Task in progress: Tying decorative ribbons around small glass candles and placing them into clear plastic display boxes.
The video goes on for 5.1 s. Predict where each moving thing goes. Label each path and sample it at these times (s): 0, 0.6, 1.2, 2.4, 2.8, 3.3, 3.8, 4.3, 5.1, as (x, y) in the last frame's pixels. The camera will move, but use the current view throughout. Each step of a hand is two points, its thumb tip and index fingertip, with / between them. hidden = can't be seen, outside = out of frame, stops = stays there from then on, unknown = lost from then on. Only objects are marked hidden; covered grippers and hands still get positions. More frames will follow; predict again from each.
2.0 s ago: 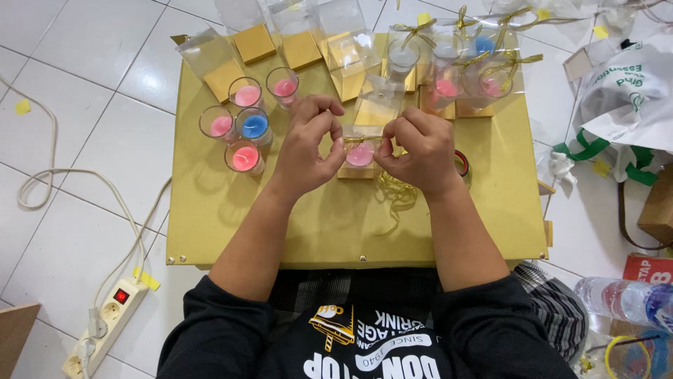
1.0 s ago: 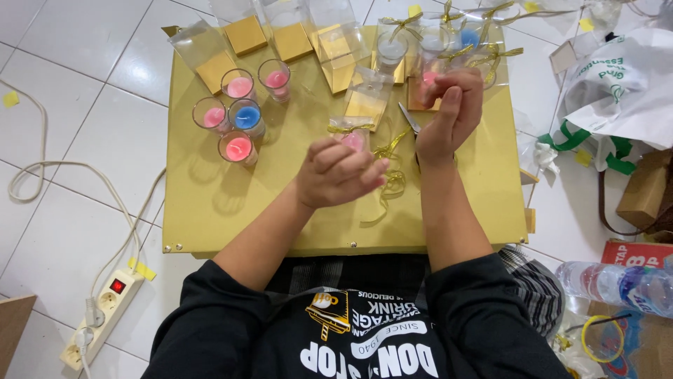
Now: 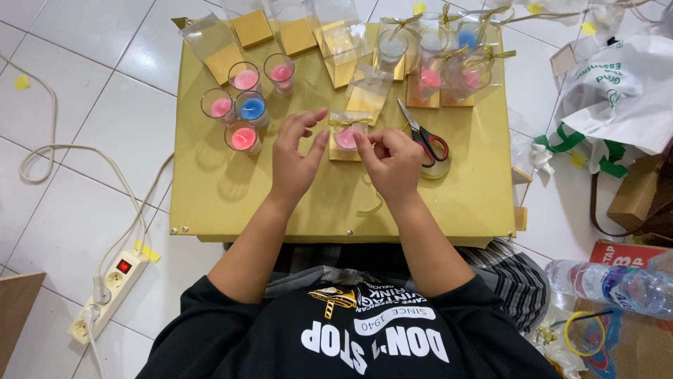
gold ribbon bow: (347, 123) (341, 125) (345, 125) (349, 135) (349, 135) (349, 135) (349, 135) (351, 136) (352, 140)
left hand: (328, 131)/(326, 110) (338, 119)/(334, 122) (339, 124)/(335, 130) (348, 160)/(325, 112) (349, 167)/(328, 119) (348, 169)/(329, 123) (349, 170)/(330, 124) (349, 171)/(330, 124) (339, 172)/(333, 125)
right hand: (355, 133)/(363, 145) (346, 137)/(350, 141) (344, 139)/(354, 140) (379, 154)/(381, 145) (380, 155)/(377, 152) (386, 153)/(382, 151) (378, 129)/(369, 125) (366, 130)/(364, 129) (374, 127)/(364, 127)

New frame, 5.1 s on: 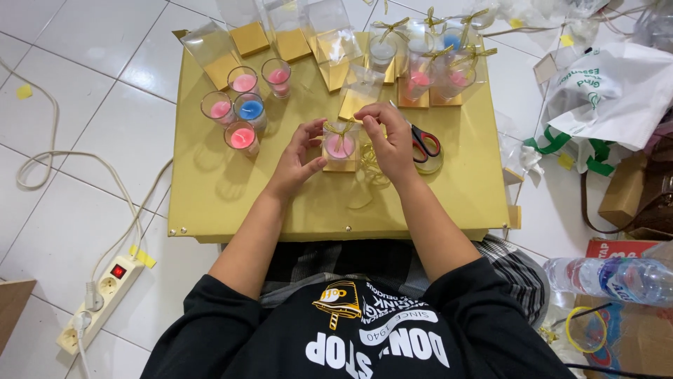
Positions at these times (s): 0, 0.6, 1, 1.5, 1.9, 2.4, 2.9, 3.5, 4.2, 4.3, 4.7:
clear box with pink candle: (340, 146) (342, 145) (341, 147) (322, 144) (322, 144) (322, 144) (322, 144) (322, 144) (317, 149) stops
gold ribbon bow: (343, 131) (342, 131) (344, 132) (315, 129) stops
left hand: (330, 162)/(325, 118) (333, 161)/(327, 119) (332, 161)/(327, 120) (325, 157)/(305, 120) (277, 166)/(268, 150) (280, 179)/(277, 172) (285, 193)/(278, 183) (281, 186)/(273, 179) (320, 183)/(277, 143) (321, 176)/(280, 139) (320, 175)/(283, 140)
right hand: (364, 116)/(355, 117) (356, 126)/(356, 123) (363, 125)/(360, 128) (383, 128)/(384, 124) (395, 159)/(397, 135) (391, 168)/(392, 138) (395, 171)/(399, 148) (397, 177)/(402, 152) (398, 180)/(397, 156) stops

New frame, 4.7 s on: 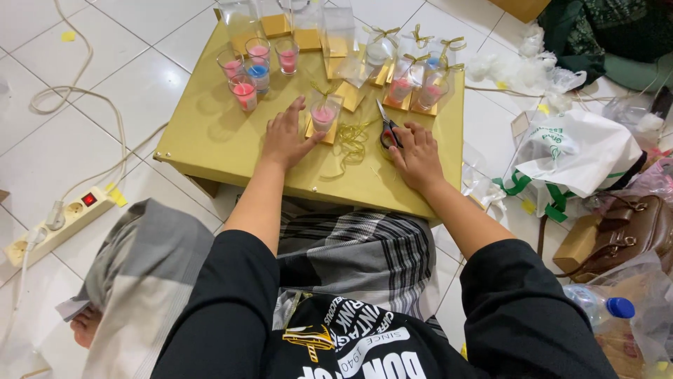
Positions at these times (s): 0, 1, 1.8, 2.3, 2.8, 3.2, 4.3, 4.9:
clear box with pink candle: (324, 118) (320, 99) (326, 81) (331, 61) stops
gold ribbon bow: (325, 97) (325, 97) (325, 97) (325, 97) (333, 83) (336, 80) (340, 82) (343, 83)
left hand: (325, 135)/(302, 97) (317, 122)/(303, 93) (323, 121)/(312, 88) (311, 115)/(305, 78) (336, 68)/(335, 57) (336, 66)/(333, 62) (337, 53)/(335, 48) (342, 56)/(341, 39)
right hand: (390, 148)/(394, 130) (392, 126)/(398, 107) (398, 127)/(405, 108) (404, 100)/(403, 93) (342, 66)/(340, 65) (344, 56)/(342, 53) (341, 73)/(341, 72) (347, 78)/(347, 76)

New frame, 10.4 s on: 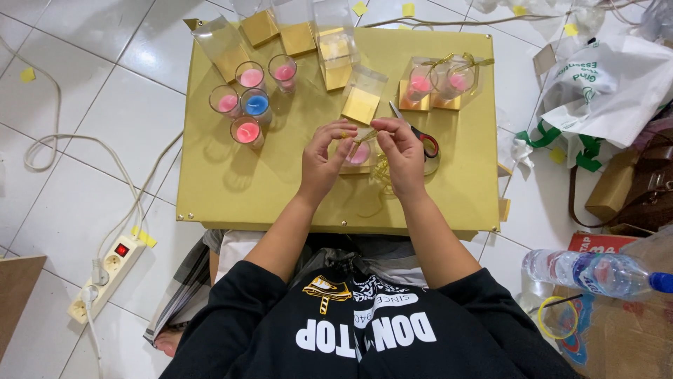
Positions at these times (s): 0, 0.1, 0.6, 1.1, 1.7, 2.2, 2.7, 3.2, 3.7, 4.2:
clear box with pink candle: (356, 153) (356, 153) (355, 152) (352, 156) (339, 159) (355, 171) (409, 132) (415, 110) (421, 104) (419, 102)
gold ribbon bow: (361, 137) (360, 138) (357, 142) (351, 147) (333, 149) (358, 176) (409, 119) (418, 95) (431, 83) (430, 80)
empty clear box with gold base: (363, 96) (363, 96) (363, 96) (363, 96) (337, 117) (332, 131) stops
ribboned box with pink candle: (417, 85) (417, 85) (417, 85) (417, 85) (417, 85) (417, 85) (417, 85) (426, 74) (426, 72) (421, 67)
left hand: (353, 139)/(358, 135) (353, 139)/(356, 135) (364, 171)/(338, 112) (356, 182)/(340, 135) (350, 183)/(319, 137) (362, 191)/(339, 148) (412, 153)/(387, 103) (422, 129)/(396, 86) (425, 123)/(405, 78) (425, 117)/(405, 74)
right hand: (377, 133)/(373, 125) (368, 136)/(367, 131) (358, 167)/(376, 115) (378, 126)/(390, 89) (358, 136)/(361, 91) (436, 115)/(446, 100) (427, 114)/(495, 66) (430, 100)/(492, 64) (436, 102)/(497, 64) (437, 106)/(487, 63)

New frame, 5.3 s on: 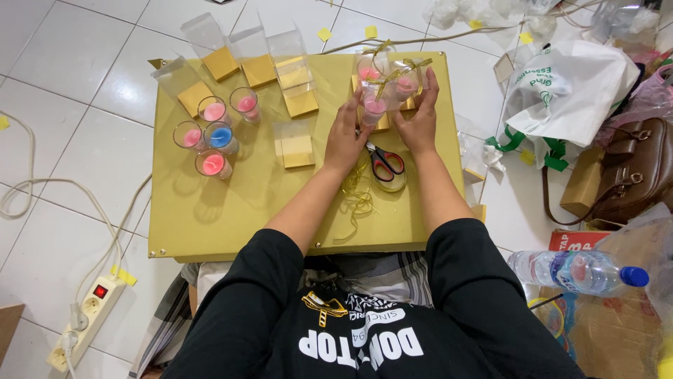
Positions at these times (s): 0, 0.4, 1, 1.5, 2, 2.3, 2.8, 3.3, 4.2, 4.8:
left hand: (374, 125)/(360, 89) (374, 129)/(354, 87) (380, 131)/(354, 85) (376, 128)/(353, 88) (382, 133)/(354, 88) (402, 127)/(368, 66) (397, 121)/(372, 76) (397, 124)/(373, 78) (394, 128)/(358, 72) (293, 165)/(280, 143)
right hand: (390, 106)/(429, 70) (396, 110)/(427, 72) (402, 108)/(425, 76) (404, 109)/(427, 77) (406, 108)/(426, 78) (408, 109)/(426, 78) (405, 109)/(425, 78) (405, 109)/(426, 78) (409, 107)/(426, 77) (401, 127)/(430, 102)

